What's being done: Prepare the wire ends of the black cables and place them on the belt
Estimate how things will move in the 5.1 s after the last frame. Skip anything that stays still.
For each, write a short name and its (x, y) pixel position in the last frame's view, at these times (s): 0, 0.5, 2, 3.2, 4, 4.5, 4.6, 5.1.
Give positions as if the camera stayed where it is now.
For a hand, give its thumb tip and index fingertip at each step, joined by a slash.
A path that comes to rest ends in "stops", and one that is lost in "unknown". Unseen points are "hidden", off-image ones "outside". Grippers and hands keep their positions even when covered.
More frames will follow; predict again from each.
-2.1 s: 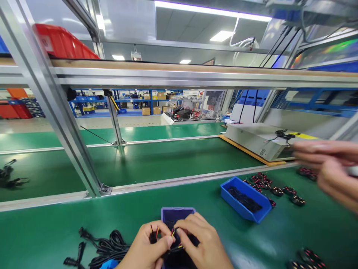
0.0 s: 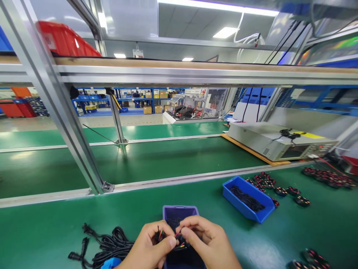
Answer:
small bunch of black cables: (168, 239) (167, 239) (167, 231) (166, 227) stops
left hand: (177, 233)/(172, 244) (178, 234)/(172, 244) (176, 231)/(171, 235) (175, 227)/(171, 232) (176, 233)/(172, 238) stops
right hand: (181, 224)/(178, 225) (177, 227)/(173, 236) (182, 230)/(177, 239) (186, 224)/(177, 223) (187, 224)/(176, 231) stops

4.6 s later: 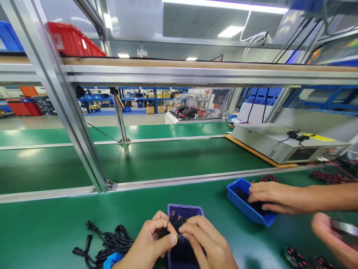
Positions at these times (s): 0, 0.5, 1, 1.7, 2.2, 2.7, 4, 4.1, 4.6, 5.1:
left hand: (180, 233)/(175, 239) (180, 230)/(173, 238) (177, 228)/(172, 236) (180, 234)/(175, 241) (181, 235)/(175, 240) (179, 231)/(175, 234) (168, 211)/(171, 223) (170, 213)/(171, 223) (177, 222)/(173, 236) (175, 224)/(172, 235)
right hand: (190, 226)/(180, 233) (187, 229)/(178, 232) (189, 234)/(174, 231) (186, 224)/(184, 222) (186, 224)/(183, 228) (183, 229)/(176, 229) (175, 242)/(176, 248) (176, 237)/(177, 248) (178, 232)/(174, 244) (189, 229)/(181, 233)

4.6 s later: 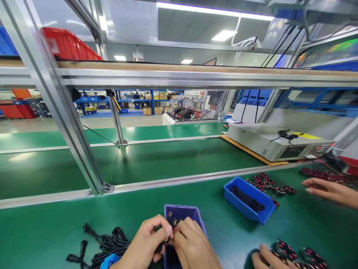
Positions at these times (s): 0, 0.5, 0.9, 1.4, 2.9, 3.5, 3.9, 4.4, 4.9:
small bunch of black cables: (167, 233) (160, 229) (159, 229) (159, 229) (158, 230) (159, 231) (159, 232) (159, 232) (163, 232)
left hand: (173, 220)/(169, 235) (171, 222)/(169, 234) (172, 221)/(169, 234) (172, 221)/(167, 234) (174, 225)/(171, 237) (175, 226)/(170, 240) (176, 229)/(170, 241) (175, 229)/(171, 239) (174, 236)/(166, 234)
right hand: (175, 231)/(171, 243) (184, 227)/(177, 231) (184, 228)/(176, 231) (184, 229)/(176, 233) (184, 223)/(178, 229) (188, 220)/(176, 214) (182, 223)/(174, 222) (179, 230)/(168, 232) (173, 230)/(167, 225)

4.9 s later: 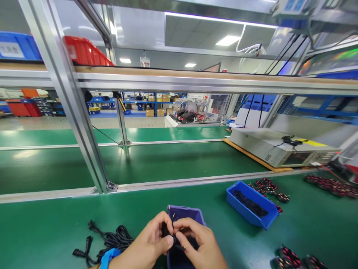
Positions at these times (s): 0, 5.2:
small bunch of black cables: (167, 231) (86, 172)
left hand: (179, 234)/(170, 233) outside/(50, 260)
right hand: (177, 230)/(171, 224) (167, 163)/(169, 163)

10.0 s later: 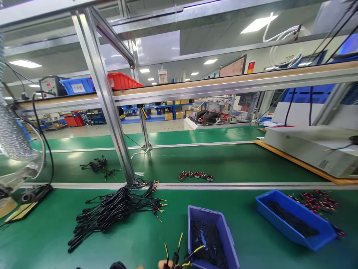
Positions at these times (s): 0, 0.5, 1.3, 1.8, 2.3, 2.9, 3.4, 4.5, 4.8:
purple parts bin: (210, 239) (210, 239) (203, 230) (198, 227) stops

